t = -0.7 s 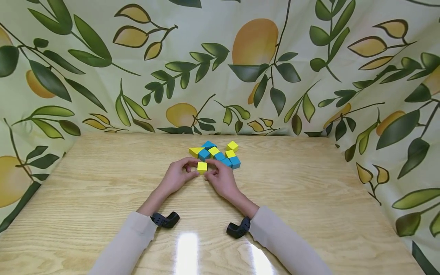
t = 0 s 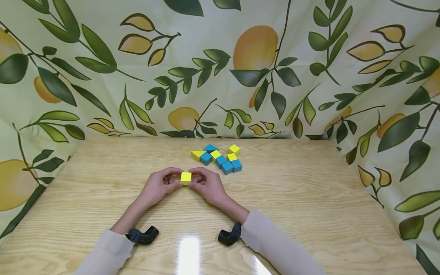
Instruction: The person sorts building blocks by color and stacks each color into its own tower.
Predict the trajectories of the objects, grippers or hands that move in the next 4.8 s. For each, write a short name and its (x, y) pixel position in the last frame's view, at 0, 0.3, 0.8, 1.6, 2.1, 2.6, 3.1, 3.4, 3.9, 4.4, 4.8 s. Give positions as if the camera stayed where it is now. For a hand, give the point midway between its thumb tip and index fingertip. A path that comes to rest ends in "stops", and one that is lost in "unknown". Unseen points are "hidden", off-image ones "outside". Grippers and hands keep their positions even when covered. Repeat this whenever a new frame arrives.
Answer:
yellow cube block: (186, 178) (177, 181) (175, 185) stops
left hand: (183, 179) (174, 183) stops
right hand: (189, 179) (181, 183) (179, 186) (188, 176) (201, 160) (227, 148) (242, 151) (240, 155) (236, 158) (237, 158) (241, 153)

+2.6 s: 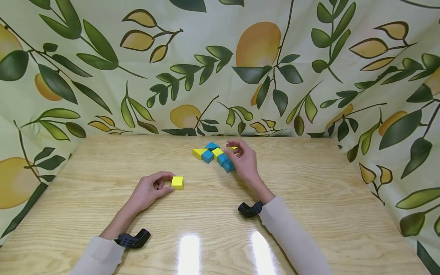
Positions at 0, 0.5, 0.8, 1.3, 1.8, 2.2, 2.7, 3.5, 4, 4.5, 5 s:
yellow cube block: (234, 155) (234, 155) (233, 155) (233, 156) (234, 156) (237, 152) (230, 147) (208, 162) (197, 173) (192, 181) (190, 182)
right hand: (229, 145) (244, 149) (241, 153) (238, 156) (239, 156) (242, 151) (234, 148) (213, 164) (201, 175) (195, 182) (192, 183)

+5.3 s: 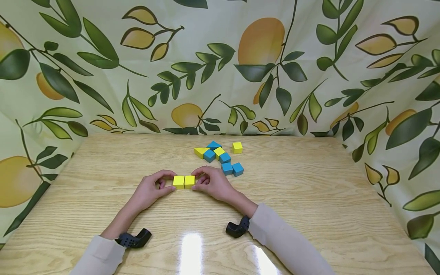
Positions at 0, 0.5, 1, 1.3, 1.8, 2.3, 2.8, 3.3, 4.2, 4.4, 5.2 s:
right hand: (193, 183) (192, 183) (192, 183) (191, 183) (192, 182) (196, 171) (219, 150) (236, 143) (237, 145) (238, 145) (241, 149)

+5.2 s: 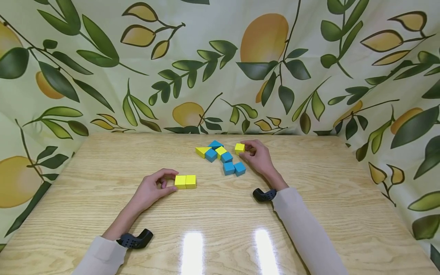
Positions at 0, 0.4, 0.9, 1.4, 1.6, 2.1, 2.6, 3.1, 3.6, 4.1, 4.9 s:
yellow cube block: (240, 148) (240, 149) (240, 147) (231, 144) (223, 146) (197, 163) (182, 174) (178, 177) stops
right hand: (243, 148) (243, 149) (243, 148) (234, 144) (226, 147) (199, 164) (183, 174) (180, 177) (180, 177) (180, 177) (184, 171)

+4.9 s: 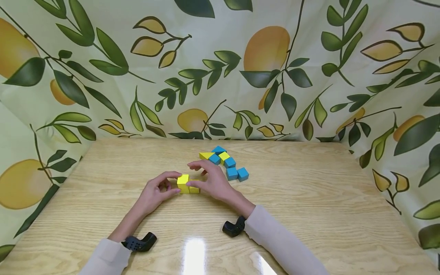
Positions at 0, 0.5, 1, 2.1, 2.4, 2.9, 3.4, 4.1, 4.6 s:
right hand: (188, 175) (212, 154) (224, 154) (232, 156) (233, 156) (234, 157) (235, 157) (236, 154) (227, 151)

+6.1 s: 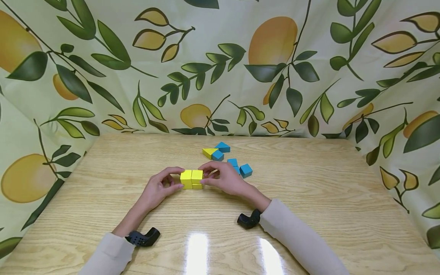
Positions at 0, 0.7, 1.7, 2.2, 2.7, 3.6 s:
yellow triangular block: (209, 152) (209, 152) (204, 155) (200, 159) stops
right hand: (201, 177) (201, 174) (206, 157) (199, 160) stops

